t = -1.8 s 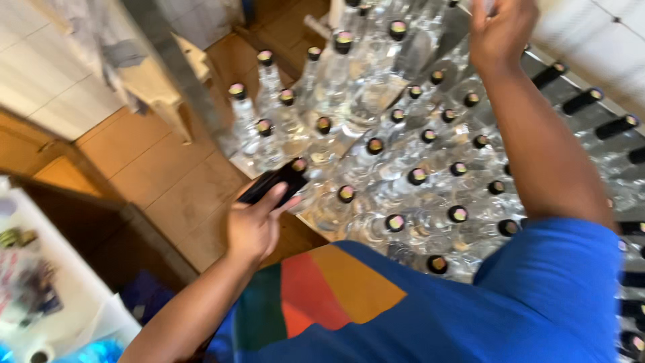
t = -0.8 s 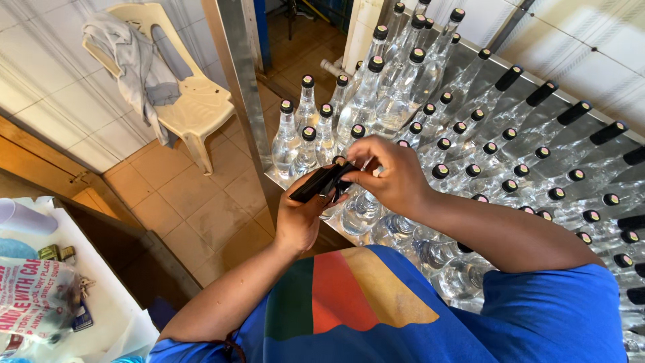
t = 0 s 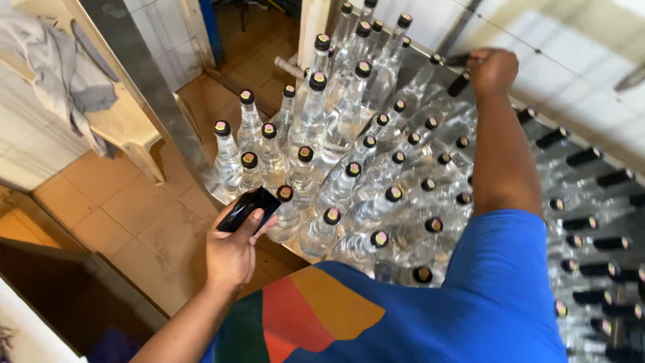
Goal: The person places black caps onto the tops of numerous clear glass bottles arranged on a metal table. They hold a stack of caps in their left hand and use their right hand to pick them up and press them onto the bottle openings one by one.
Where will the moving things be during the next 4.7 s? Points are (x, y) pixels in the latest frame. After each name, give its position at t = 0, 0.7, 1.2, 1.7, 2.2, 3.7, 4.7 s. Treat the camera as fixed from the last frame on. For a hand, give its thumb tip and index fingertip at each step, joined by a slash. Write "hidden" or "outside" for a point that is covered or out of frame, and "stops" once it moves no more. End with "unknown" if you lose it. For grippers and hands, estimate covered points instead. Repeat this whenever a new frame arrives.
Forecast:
stack of black cap sleeves: (248, 211) (247, 215) (249, 217) (250, 223) (246, 251) (215, 227) (213, 232)
black cap sleeve: (459, 61) (444, 42) (433, 58) (431, 62) (428, 67) stops
black cap sleeve: hidden hidden hidden hidden (266, 252) hidden (407, 42)
left hand: (258, 212)/(255, 195) (258, 215)/(251, 200) (259, 218)/(253, 204) (260, 223)/(256, 209) (273, 252)/(265, 227) (222, 225)/(218, 215) (221, 231)/(216, 220)
right hand: (471, 56)/(470, 49) (433, 52)/(457, 32) (421, 64)/(445, 53) (368, 74)/(372, 96) (271, 240)/(277, 246) unknown

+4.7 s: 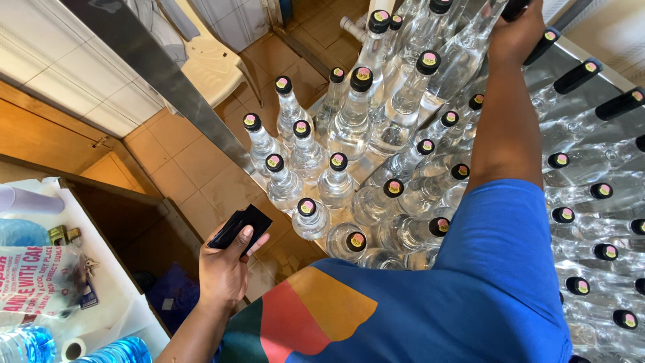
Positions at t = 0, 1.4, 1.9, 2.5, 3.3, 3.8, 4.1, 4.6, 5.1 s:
stack of black cap sleeves: (240, 228) (287, 251) outside outside outside outside outside outside outside
left hand: (247, 229)/(245, 214) (297, 262)/(305, 244) outside outside outside outside outside outside outside
right hand: (503, 15)/outside (597, 117)/(581, 105) outside outside outside outside outside outside outside

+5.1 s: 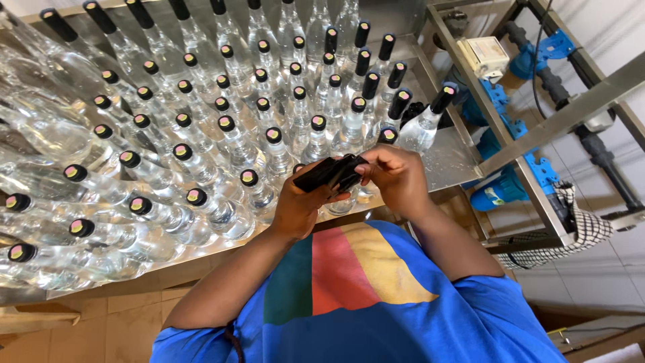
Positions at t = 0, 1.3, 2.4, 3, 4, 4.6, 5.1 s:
stack of black cap sleeves: (322, 174) (287, 170) (288, 183) (288, 188) (367, 162) (339, 160) (326, 163)
black cap sleeve: (350, 176) (359, 99) (359, 113) stops
black cap sleeve: hidden hidden hidden (314, 186) (388, 146) (365, 104) (338, 75)
left hand: (339, 182)/(335, 162) (296, 176)/(289, 159) (307, 186)/(300, 173) (302, 193)/(299, 177) (381, 162)/(380, 146) (357, 152)/(342, 144) (338, 153)/(322, 148)
right hand: (356, 166)/(359, 161) (363, 107)/(347, 94) (309, 180)/(316, 169) (319, 180)/(326, 171) (405, 146)/(406, 135) (386, 89)/(376, 82) (347, 66)/(339, 64)

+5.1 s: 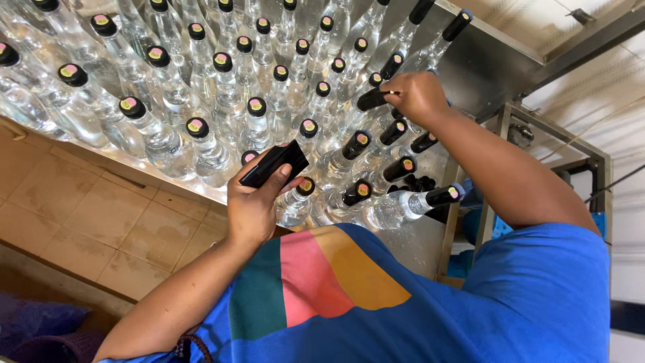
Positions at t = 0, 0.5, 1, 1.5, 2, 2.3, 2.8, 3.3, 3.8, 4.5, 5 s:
stack of black cap sleeves: (274, 165) (274, 162) (278, 167) (269, 174) (284, 168) (292, 173) (291, 175) (273, 170) (274, 171) (265, 174) (267, 174)
black cap sleeve: (373, 98) (385, 93) (370, 99) (360, 109) stops
black cap sleeve: hidden hidden hidden hidden hidden hidden (324, 165) (390, 80) (380, 74) (372, 84) (370, 84)
left hand: (292, 165)/(283, 148) (286, 163)/(282, 145) (291, 171)/(284, 152) (287, 173)/(276, 157) (299, 169)/(289, 156) (314, 176)/(303, 154) (313, 176)/(304, 153) (286, 174)/(277, 154) (288, 174)/(280, 154) (279, 176)/(272, 157) (280, 176)/(273, 157)
right hand: (385, 96)/(379, 89) (397, 88)/(395, 77) (369, 109)/(358, 86) (363, 122)/(354, 101) (332, 119)/(333, 99) (315, 155)/(324, 152) (342, 162)/(329, 157) (402, 76)/(399, 74) (384, 59)/(386, 59) (372, 96)/(363, 75) (372, 96)/(363, 69)

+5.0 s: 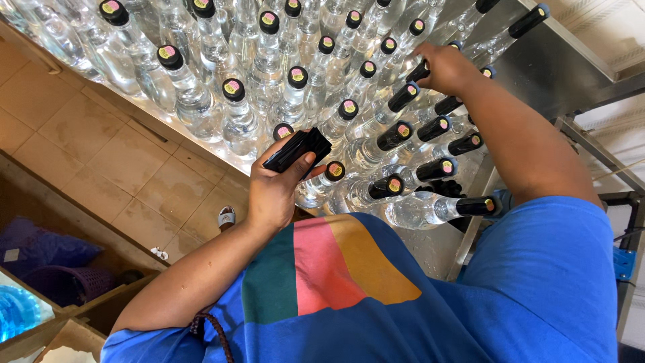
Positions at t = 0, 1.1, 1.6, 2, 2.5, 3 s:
stack of black cap sleeves: (297, 151) (285, 153) (233, 122) (222, 87) (216, 65) (217, 67)
black cap sleeve: hidden hidden (242, 136) (332, 111) (384, 67) (367, 56)
left hand: (311, 156)/(306, 135) (302, 172)/(312, 152) (239, 137)/(255, 114) (230, 101)/(237, 79) (222, 74)/(226, 53) (225, 76)/(228, 54)
right hand: (418, 85)/(413, 54) (313, 166)/(328, 167) (264, 138)/(265, 138) (339, 128)/(338, 128) (397, 67)/(397, 63) (366, 55)/(365, 37)

